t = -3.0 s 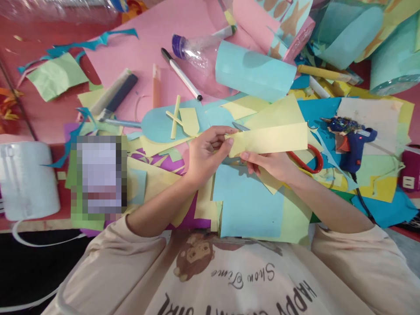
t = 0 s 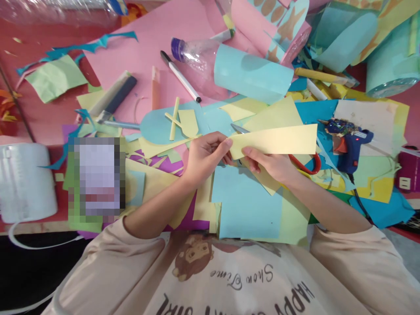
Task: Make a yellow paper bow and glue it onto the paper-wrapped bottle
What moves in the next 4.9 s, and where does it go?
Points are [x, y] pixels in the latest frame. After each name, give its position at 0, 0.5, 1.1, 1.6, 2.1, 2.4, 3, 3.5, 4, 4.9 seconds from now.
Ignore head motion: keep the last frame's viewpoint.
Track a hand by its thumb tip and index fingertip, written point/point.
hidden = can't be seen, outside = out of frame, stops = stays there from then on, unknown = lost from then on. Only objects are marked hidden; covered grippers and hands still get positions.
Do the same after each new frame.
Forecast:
yellow paper strip: [274, 142] [278, 140] [279, 140] [273, 133] [260, 108] [261, 108] [251, 121] [240, 113] [235, 109] [240, 118]
scissors with red and yellow handles: [299, 163] [299, 163] [299, 163] [299, 163] [299, 163] [299, 163] [299, 163] [299, 163] [276, 154] [309, 172]
left hand: [236, 139]/[229, 152] [240, 142]/[234, 155] [237, 148]/[231, 161] [234, 150]/[225, 166] [236, 146]/[230, 162] [238, 153]/[235, 133] [245, 158]/[245, 163] [235, 151]/[246, 141] [235, 149]/[242, 130] [240, 159]/[247, 137]
right hand: [240, 147]/[253, 167] [246, 142]/[253, 164] [245, 141]/[251, 162] [246, 146]/[251, 159] [253, 138]/[260, 149] [253, 142]/[262, 152] [256, 136]/[262, 149] [302, 131]/[293, 120] [291, 167]/[279, 147] [307, 190]/[309, 166]

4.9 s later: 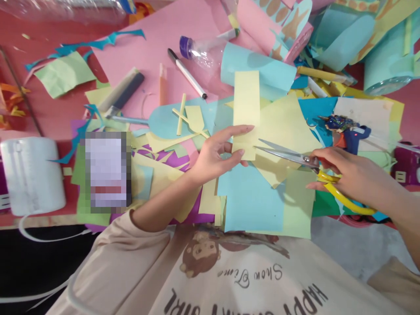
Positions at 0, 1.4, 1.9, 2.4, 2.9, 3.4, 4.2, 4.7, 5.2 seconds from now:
yellow paper strip: [246, 112] [259, 118] [256, 119] [231, 108] [212, 100] [190, 92] [200, 73] [228, 122] [214, 104]
scissors with red and yellow handles: [311, 164] [302, 165] [302, 165] [294, 156] [291, 153] [316, 143] stops
blue paper-wrapped bottle with purple cap: [240, 66] [240, 66] [240, 66] [240, 66] [240, 66] [240, 66] [304, 86] [297, 155] [300, 159]
left hand: [246, 151]/[252, 130] [247, 161]/[260, 141] [248, 161]/[261, 140] [242, 141]/[245, 123] [216, 113]/[224, 111] [197, 103]/[186, 87] [187, 93]/[186, 80] [218, 135]/[230, 123] [201, 122]/[210, 115]
right hand: [309, 181]/[311, 160] [297, 184]/[294, 163] [298, 179]/[295, 163] [293, 163]/[294, 153] [298, 166]/[291, 147] [301, 86]/[287, 80] [318, 126]/[335, 85] [312, 179]/[323, 151] [318, 183]/[333, 153]

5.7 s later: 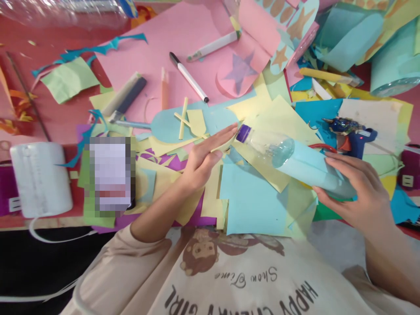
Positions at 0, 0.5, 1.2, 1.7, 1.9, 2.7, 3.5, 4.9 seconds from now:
yellow paper strip: [231, 140] [234, 151] [236, 153] [236, 155] [234, 157] [232, 155] [231, 151] [236, 162]
blue paper-wrapped bottle with purple cap: [297, 160] [291, 159] [292, 167] [288, 167] [286, 166] [288, 165] [290, 149] [292, 153]
left hand: [221, 152]/[239, 132] [232, 149]/[235, 132] [238, 163]/[240, 141] [239, 165]/[237, 140] [240, 168]/[237, 140] [236, 165]/[232, 132] [232, 158]/[231, 130] [242, 168]/[240, 140]
right hand: [315, 183]/[331, 155] [310, 180]/[315, 153] [294, 174]/[283, 151] [272, 177]/[271, 146] [273, 180]/[270, 145] [275, 176]/[271, 146] [274, 161]/[264, 130] [252, 163]/[254, 133]

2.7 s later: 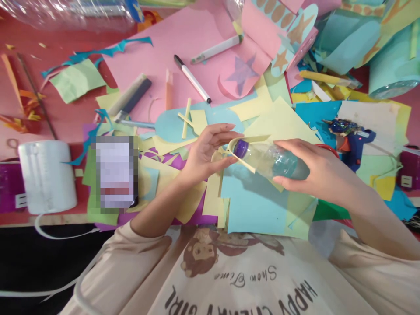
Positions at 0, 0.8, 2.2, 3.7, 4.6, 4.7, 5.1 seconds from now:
yellow paper strip: [234, 153] [233, 150] [238, 161] [238, 163] [236, 163] [237, 162] [240, 158]
blue paper-wrapped bottle with purple cap: [289, 164] [290, 147] [292, 152] [291, 154] [291, 153] [291, 152] [296, 157]
left hand: [238, 164]/[235, 131] [234, 156]/[233, 129] [243, 167]/[241, 140] [247, 170]/[246, 144] [248, 171]/[245, 140] [246, 170]/[240, 132] [241, 160]/[231, 157]
right hand: [275, 175]/[272, 146] [274, 160]/[265, 130] [254, 162]/[256, 132] [251, 163]/[253, 137] [253, 162]/[253, 141] [253, 160]/[254, 139] [258, 161]/[263, 141]

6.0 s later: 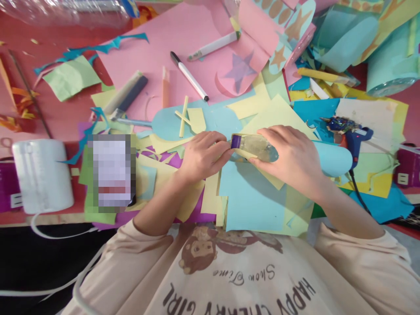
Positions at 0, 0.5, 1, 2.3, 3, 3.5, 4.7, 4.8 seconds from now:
yellow paper strip: [238, 151] [237, 151] [237, 152] [234, 160] [234, 164] [235, 162] [240, 169] [240, 169]
blue paper-wrapped bottle with purple cap: [291, 152] [292, 152] [293, 152] [294, 160] [295, 163] [295, 162] [300, 167] [300, 167]
left hand: [232, 149]/[228, 153] [230, 149]/[228, 152] [234, 148]/[226, 153] [235, 150]/[239, 149] [235, 157]/[238, 155] [236, 156]/[239, 154] [239, 160]/[238, 159] [239, 159]/[237, 159]
right hand: [253, 154]/[257, 137] [254, 155]/[258, 137] [256, 154]/[259, 136] [257, 168]/[261, 146] [257, 172]/[261, 150] [259, 170]/[261, 149] [267, 178]/[271, 154] [268, 177]/[271, 153]

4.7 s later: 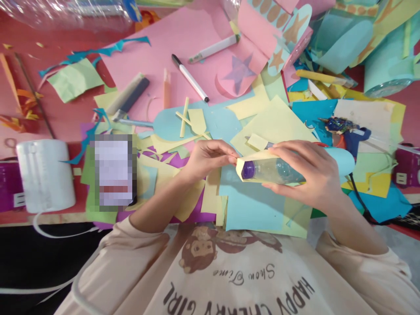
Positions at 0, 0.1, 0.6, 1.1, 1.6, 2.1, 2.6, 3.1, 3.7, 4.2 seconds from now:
yellow paper strip: [240, 168] [239, 168] [234, 157] stops
blue paper-wrapped bottle with purple cap: [298, 166] [298, 166] [293, 159] stops
left hand: [238, 160]/[237, 158] [238, 159]/[236, 159] [231, 148]/[228, 156] [234, 147]/[226, 154] [227, 150]/[222, 159] [232, 146]/[225, 155] stops
right hand: [266, 177]/[269, 153] [266, 176]/[270, 153] [258, 163]/[260, 143] [254, 160]/[259, 140] [251, 160]/[256, 141] [253, 160]/[257, 141] stops

